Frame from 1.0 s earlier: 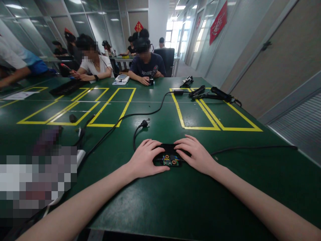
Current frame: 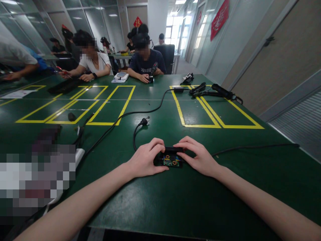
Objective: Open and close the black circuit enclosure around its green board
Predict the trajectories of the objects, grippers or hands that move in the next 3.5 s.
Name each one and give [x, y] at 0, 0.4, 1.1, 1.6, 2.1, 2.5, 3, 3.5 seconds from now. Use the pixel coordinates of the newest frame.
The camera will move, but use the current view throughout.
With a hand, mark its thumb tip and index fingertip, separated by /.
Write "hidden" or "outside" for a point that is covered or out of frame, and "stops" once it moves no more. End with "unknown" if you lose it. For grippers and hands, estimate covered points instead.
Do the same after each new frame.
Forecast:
black enclosure top cover: [171, 151] [171, 156] stops
black enclosure bottom shell: [171, 166] [171, 166] [172, 163] [172, 161] stops
left hand: [167, 169]/[163, 154] [167, 169]/[164, 154] [168, 167]/[166, 155] [166, 161]/[168, 153] [167, 159]/[165, 153] [168, 161]/[166, 153] stops
right hand: [179, 152]/[173, 149] [179, 159]/[173, 155] [178, 168]/[174, 158] [178, 160]/[175, 156] [176, 159]/[172, 153] [178, 158]/[173, 152] [185, 155]/[173, 152] [177, 161]/[171, 151]

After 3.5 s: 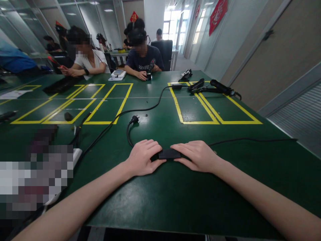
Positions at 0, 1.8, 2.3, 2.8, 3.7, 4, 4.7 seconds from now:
green circuit board with power cord: hidden hidden [242, 120] [241, 122] [230, 121] [199, 135] [197, 137]
black enclosure top cover: [170, 153] [244, 120] [247, 115] [245, 117] [190, 140] [172, 147] [168, 150]
black enclosure bottom shell: [170, 157] [243, 123] [240, 124] [240, 126] [225, 125] [170, 159] [166, 165]
left hand: [168, 159]/[160, 155] [163, 157]/[172, 151] [163, 157]/[170, 151] [163, 157]/[170, 153] [164, 158]/[169, 155] [166, 161]/[170, 149] [162, 164]/[171, 155]
right hand: [175, 158]/[169, 149] [236, 120]/[245, 123] [253, 118]/[255, 120] [247, 117]/[254, 117] [222, 125]/[226, 121] [197, 141]/[193, 133] [195, 143]/[190, 134]

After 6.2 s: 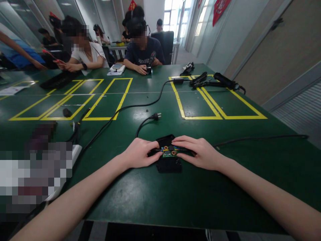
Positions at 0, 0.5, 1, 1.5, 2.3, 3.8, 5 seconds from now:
green circuit board with power cord: [170, 151] [168, 151] [168, 149] [172, 145] [171, 158] [169, 152] [171, 155]
black enclosure bottom shell: [169, 166] [169, 166] [169, 166] [169, 166] [169, 166] [169, 157] [171, 160]
left hand: [161, 153]/[157, 154] [159, 151]/[159, 146] [159, 150]/[163, 143] [161, 146]/[161, 143] [156, 155]/[157, 157] [157, 148]/[156, 145] [163, 162]/[166, 144]
right hand: [178, 154]/[170, 147] [175, 161]/[168, 146] [177, 156]/[169, 145] [180, 144]/[181, 147] [180, 148]/[192, 159] [180, 148]/[181, 148] [180, 143]/[176, 141]

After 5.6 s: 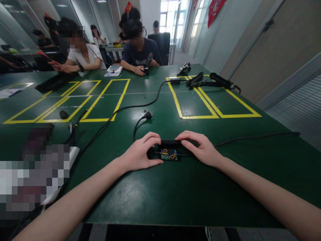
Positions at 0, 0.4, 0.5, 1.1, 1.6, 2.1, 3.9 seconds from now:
black enclosure top cover: [170, 144] [169, 152] [169, 152] [169, 149] [169, 149] [166, 149] [236, 112]
black enclosure bottom shell: [169, 159] [169, 158] [169, 158] [169, 154] [169, 153] [166, 154] [235, 115]
left hand: [162, 161]/[162, 146] [163, 161]/[163, 151] [163, 161]/[163, 152] [165, 157]/[168, 142] [168, 158]/[167, 144] [169, 156]/[161, 149] [159, 152]/[165, 146]
right hand: [180, 141]/[176, 145] [176, 160]/[176, 153] [176, 162]/[175, 153] [176, 155]/[172, 148] [177, 153]/[167, 146] [176, 158]/[165, 148] [234, 115]/[239, 113]

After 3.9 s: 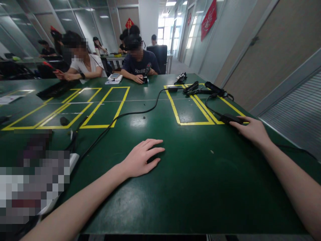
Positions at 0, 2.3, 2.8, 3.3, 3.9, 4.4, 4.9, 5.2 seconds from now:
green circuit board with power cord: hidden [241, 120] [240, 120] [239, 120] [239, 120] [214, 140] [176, 171] [176, 168]
black enclosure top cover: [231, 118] hidden hidden hidden hidden hidden [167, 160] [169, 161]
black enclosure bottom shell: [230, 122] [230, 123] [230, 122] [229, 122] [229, 123] [212, 142] [173, 186] [173, 186]
left hand: [158, 159]/[165, 152] [159, 160]/[163, 157] [159, 159]/[163, 157] [160, 160]/[163, 157] [160, 160]/[163, 157] [160, 160]/[163, 157] [167, 172]/[164, 157] [170, 185]/[163, 165]

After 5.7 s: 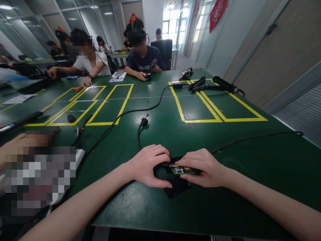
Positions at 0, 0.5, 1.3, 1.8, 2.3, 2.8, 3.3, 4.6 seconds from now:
green circuit board with power cord: [182, 169] [178, 166] [175, 159] [173, 155] [173, 152] [173, 153] [172, 151] [172, 147]
black enclosure top cover: [175, 160] [172, 153] [171, 145] [171, 144] [171, 141] [171, 140] stops
left hand: [173, 190]/[169, 167] [174, 186]/[172, 153] [167, 160]/[169, 145] [165, 156]/[170, 146] [165, 154]/[169, 140] [165, 154]/[166, 137] [164, 150]/[167, 139] [159, 147]/[159, 148]
right hand: [180, 176]/[175, 169] [178, 171]/[171, 163] [176, 165]/[171, 154] [175, 159]/[174, 151] [175, 156]/[170, 147] [181, 156]/[176, 142] [181, 154]/[174, 143] [188, 145]/[188, 149]

